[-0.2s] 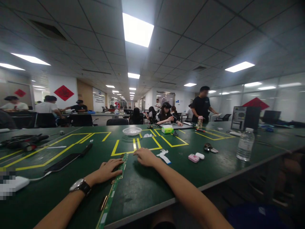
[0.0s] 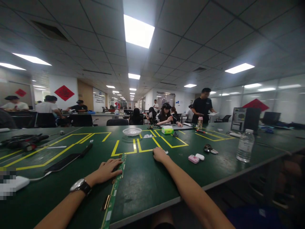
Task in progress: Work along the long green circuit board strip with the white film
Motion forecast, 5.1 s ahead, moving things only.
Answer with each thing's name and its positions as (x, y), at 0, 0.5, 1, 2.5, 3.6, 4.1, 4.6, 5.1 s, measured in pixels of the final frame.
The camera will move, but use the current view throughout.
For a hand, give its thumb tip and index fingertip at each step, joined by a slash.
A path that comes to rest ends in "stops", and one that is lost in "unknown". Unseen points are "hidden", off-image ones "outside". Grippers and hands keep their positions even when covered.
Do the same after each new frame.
long green circuit board strip: (116, 182) (115, 189) (116, 189) (115, 190) (115, 190) (153, 150) (154, 150) (122, 178)
white film ribbon cable: (166, 153) (140, 163) (141, 168) (129, 174) (133, 173) (165, 156) stops
left hand: (121, 170)/(123, 162) (121, 170)/(123, 161) (121, 170)/(123, 161) (121, 171)/(123, 161) (121, 166)/(122, 154) (120, 167)/(123, 157) stops
right hand: (154, 154)/(153, 153) (139, 157)/(135, 157) (139, 163)/(135, 164) (129, 169)/(122, 169) (130, 165)/(121, 168) (166, 149)/(164, 149) (166, 150)/(164, 149) (141, 163)/(130, 162)

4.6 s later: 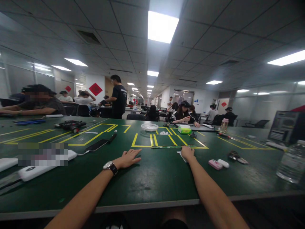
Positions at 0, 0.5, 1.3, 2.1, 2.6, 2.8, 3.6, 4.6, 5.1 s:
long green circuit board strip: (171, 148) (142, 168) (137, 179) (136, 179) (137, 179) (137, 179) (136, 179) (165, 156) (174, 148)
white film ribbon cable: (182, 156) (182, 156) (175, 154) (149, 165) (148, 165) (148, 165) (149, 164) (174, 158) (185, 156)
left hand: (140, 158)/(142, 150) (140, 157)/(143, 149) (141, 161)/(142, 154) (141, 163)/(142, 153) (141, 162)/(142, 153) (141, 162)/(142, 153) (142, 162)/(142, 154) (140, 152)/(141, 146) (141, 151)/(142, 147)
right hand: (184, 150)/(181, 148) (159, 158)/(149, 155) (175, 151)/(175, 151) (148, 160)/(143, 159) stops

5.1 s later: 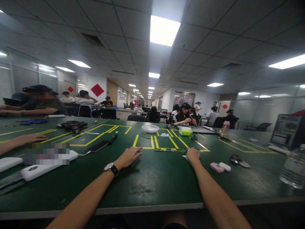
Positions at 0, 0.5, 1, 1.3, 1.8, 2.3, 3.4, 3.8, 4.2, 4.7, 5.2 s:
long green circuit board strip: (175, 150) (175, 150) (160, 161) (146, 170) (143, 178) (143, 178) (140, 180) (140, 179) (140, 180) (140, 179) (172, 149)
white film ribbon cable: (185, 157) (185, 157) (185, 157) (185, 157) (182, 155) (157, 166) (154, 166) (154, 167) (153, 165) (155, 167) (183, 159)
left hand: (142, 153)/(143, 148) (142, 154)/(143, 149) (142, 155)/(143, 150) (142, 159)/(144, 152) (142, 162)/(144, 155) (142, 161)/(144, 154) (142, 161)/(145, 156) (142, 161)/(145, 155) (142, 161)/(145, 155) (141, 157)/(143, 151) (141, 159)/(143, 154)

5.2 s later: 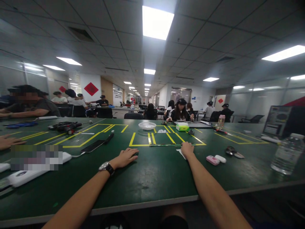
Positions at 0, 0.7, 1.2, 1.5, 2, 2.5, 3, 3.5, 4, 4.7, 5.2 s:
long green circuit board strip: (169, 145) (168, 147) (135, 175) (136, 176) (137, 174) (137, 175) (137, 175) (136, 175) (134, 175) (149, 158) (167, 146)
white film ribbon cable: (181, 153) (181, 153) (181, 153) (171, 155) (150, 159) (149, 161) (148, 161) (148, 162) (149, 162) (164, 155) (182, 151)
right hand: (183, 146)/(180, 146) (181, 147)/(177, 145) (148, 159)/(138, 157) (169, 146)/(169, 146) (152, 156)/(148, 156) (150, 157)/(145, 157) (149, 158)/(143, 158) (149, 158)/(142, 159) (149, 159)/(142, 159) (164, 150)/(159, 149) (180, 147)/(176, 145)

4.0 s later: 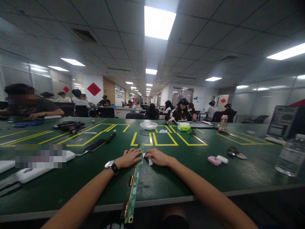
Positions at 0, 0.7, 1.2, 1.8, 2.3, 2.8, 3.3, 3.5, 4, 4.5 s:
long green circuit board strip: (136, 174) (150, 158) (169, 146) (151, 160) (136, 173) (138, 174) (137, 175) (137, 176) (137, 175) (135, 178)
white film ribbon cable: (150, 161) (165, 155) (183, 151) (183, 151) (183, 151) (155, 159) (145, 161) (145, 161) (146, 162) (148, 163)
right hand: (150, 158)/(143, 158) (165, 149)/(160, 148) (181, 148)/(178, 145) (165, 152)/(156, 150) (170, 145)/(168, 145) (156, 154)/(152, 154) (149, 157)/(144, 157) (149, 157)/(143, 158) (150, 157)/(142, 158) (149, 156)/(141, 156)

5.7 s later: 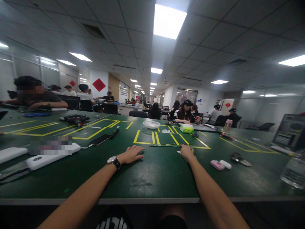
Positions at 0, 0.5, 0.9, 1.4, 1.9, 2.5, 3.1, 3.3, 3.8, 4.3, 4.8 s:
long green circuit board strip: (169, 146) (157, 152) (136, 175) (137, 173) (137, 175) (137, 175) (136, 176) (136, 175) (135, 174) (170, 147) (171, 146)
white film ribbon cable: (179, 152) (179, 152) (179, 152) (175, 157) (154, 160) (152, 162) (152, 162) (152, 162) (151, 163) (180, 152) (180, 152)
right hand: (183, 149)/(180, 146) (174, 149)/(169, 147) (151, 160)/(140, 159) (173, 149)/(173, 149) (154, 155)/(151, 154) (151, 157)/(146, 157) (151, 157)/(144, 157) (152, 156)/(145, 157) (150, 157)/(141, 157) (183, 148)/(179, 146) (185, 147)/(181, 146)

